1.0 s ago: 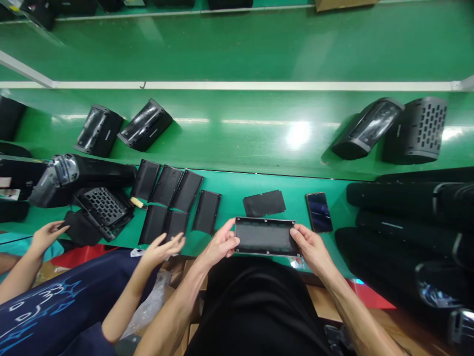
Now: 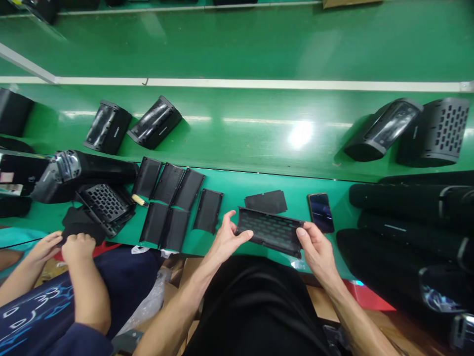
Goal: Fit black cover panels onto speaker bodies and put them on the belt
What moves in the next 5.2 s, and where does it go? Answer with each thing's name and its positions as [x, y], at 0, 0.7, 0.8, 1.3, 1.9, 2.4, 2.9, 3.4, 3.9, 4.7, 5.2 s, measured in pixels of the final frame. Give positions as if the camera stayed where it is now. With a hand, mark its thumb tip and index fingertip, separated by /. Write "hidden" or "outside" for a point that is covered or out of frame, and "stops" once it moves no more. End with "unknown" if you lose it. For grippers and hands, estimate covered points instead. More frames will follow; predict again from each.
black perforated cover panel: [270, 231] [268, 227] [270, 220] [234, 205] [223, 203] [231, 218] [228, 244] [237, 257] [242, 227] [268, 291] [269, 272]
black speaker body: [382, 130] [382, 130] [382, 130] [382, 130] [366, 97] [257, 194] [211, 286] [223, 288] [245, 252] [271, 283] [269, 261]
left hand: [251, 231]/[233, 211] [253, 227]/[232, 209] [246, 222]/[234, 207] [224, 221]/[232, 202] [200, 202]/[234, 189] [216, 215]/[238, 195] [227, 236]/[251, 212] [233, 241]/[261, 214] [241, 220]/[250, 203] [245, 267]/[245, 231] [235, 253]/[238, 229]
right hand: [298, 229]/[294, 230] [294, 225]/[291, 226] [297, 220]/[294, 224] [348, 153]/[356, 155] [359, 111]/[378, 114] [282, 207]/[290, 182] [265, 253]/[279, 210] [267, 256]/[284, 214] [266, 253]/[299, 221] [302, 283]/[299, 251] [304, 276]/[304, 230]

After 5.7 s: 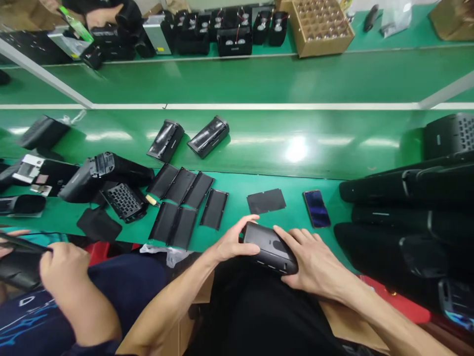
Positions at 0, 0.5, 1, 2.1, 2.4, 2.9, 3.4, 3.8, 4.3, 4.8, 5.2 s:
black perforated cover panel: [265, 268] [280, 269] [277, 255] [277, 232] [302, 142] [322, 128] stops
black speaker body: [269, 247] [282, 250] [278, 243] [278, 235] [298, 146] [317, 130] stops
black perforated cover panel: [214, 209] [214, 209] [214, 209] [214, 209] [214, 209] [214, 209] [223, 212] [263, 225] [265, 233] [271, 240] [272, 238]
left hand: [253, 252]/[254, 218] [251, 266]/[249, 231] [247, 237]/[248, 226] [230, 218]/[230, 217] [220, 200]/[221, 202] [223, 193]/[222, 197] [225, 192]/[223, 196] [249, 196]/[251, 200] [242, 222]/[244, 217] [245, 237]/[245, 220] [246, 239]/[248, 220]
right hand: [292, 272]/[276, 227] [307, 277]/[310, 241] [303, 251]/[299, 234] [301, 232]/[295, 229] [311, 155]/[305, 162] [304, 161]/[302, 167] [228, 210]/[231, 212] [265, 209]/[270, 212] [290, 229]/[283, 231] [293, 231]/[293, 237] [292, 229]/[292, 235]

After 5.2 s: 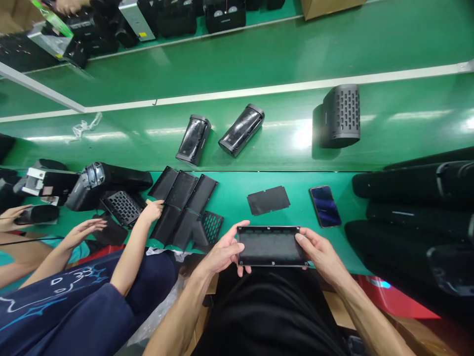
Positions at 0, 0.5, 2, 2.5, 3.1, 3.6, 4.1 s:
black perforated cover panel: [271, 246] [271, 244] [272, 242] [272, 240] [270, 236] stops
left hand: [245, 245]/[247, 222] [247, 246]/[249, 223] [250, 254]/[252, 223] [251, 252]/[253, 222] [245, 241]/[251, 220] stops
right hand: [295, 235]/[296, 238] [294, 231]/[297, 237] [296, 232]/[297, 234] [297, 236]/[294, 231] stops

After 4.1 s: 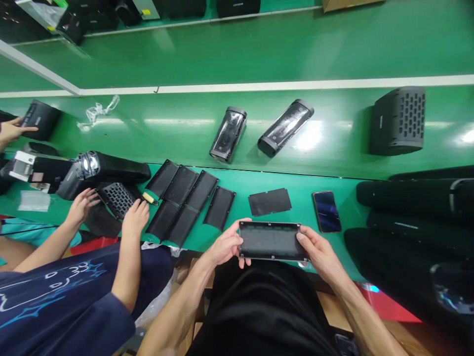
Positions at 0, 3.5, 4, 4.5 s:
black perforated cover panel: [272, 241] [245, 246] [243, 259] [246, 250]
black speaker body: [286, 128] [216, 326] [206, 309] [209, 300]
left hand: [244, 243]/[251, 220] [241, 226]/[248, 213] [232, 250]/[263, 220] [238, 238]/[260, 214]
right hand: [297, 233]/[292, 232] [266, 254]/[285, 196] [265, 248]/[283, 194] [263, 245]/[281, 197]

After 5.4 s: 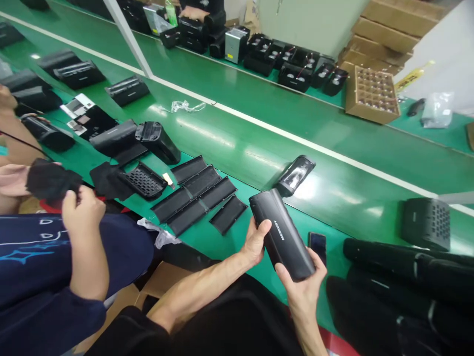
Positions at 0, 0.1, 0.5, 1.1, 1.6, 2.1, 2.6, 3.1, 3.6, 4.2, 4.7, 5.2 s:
black perforated cover panel: [263, 237] [268, 241] [275, 294] [271, 283] [278, 276] [277, 288] [275, 301] [275, 289] [274, 308] [273, 309] [274, 310] [276, 293]
black speaker body: [282, 235] [290, 243] [281, 278] [272, 281] [279, 269] [287, 273] [283, 284] [280, 276] [281, 287] [283, 291] [281, 289] [281, 276]
left hand: [270, 225]/[269, 216] [271, 228]/[270, 219] [264, 251]/[263, 237] [264, 247]/[253, 248] [261, 245]/[252, 241] [271, 261]/[274, 233] [260, 271]/[260, 244] [263, 258]/[257, 243] [258, 280]/[255, 248] [292, 315]/[294, 279] [287, 315]/[284, 281] [264, 262]/[264, 239]
right hand: [279, 266]/[313, 252] [292, 269]/[315, 256] [306, 291]/[300, 279] [296, 278]/[293, 276] [311, 263]/[304, 256] [294, 308]/[296, 252] [305, 314]/[308, 285] [309, 290]/[301, 272] [307, 318]/[308, 283] [299, 324]/[305, 277] [299, 313]/[300, 279] [310, 304]/[303, 279]

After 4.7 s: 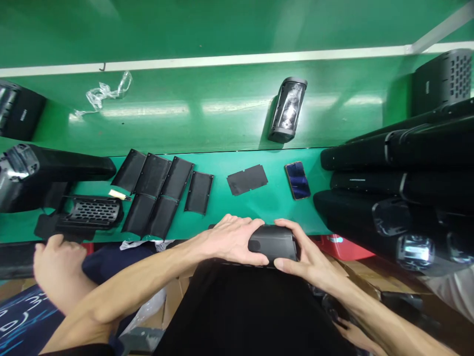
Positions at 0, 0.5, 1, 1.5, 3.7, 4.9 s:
black perforated cover panel: [259, 266] [258, 250] [258, 248] [257, 241] [257, 228] [256, 231]
black speaker body: [261, 244] [259, 231] [259, 233] [258, 232] [257, 228] [257, 223]
left hand: [270, 265]/[266, 232] [235, 234]/[234, 207] [235, 228]/[231, 213] [231, 217]/[231, 213] [233, 205]/[232, 211] [230, 212]/[232, 203]
right hand: [277, 261]/[276, 225] [289, 242]/[284, 218] [283, 230]/[279, 216] [280, 223]/[279, 213] [276, 214]/[276, 217] [281, 219]/[281, 209]

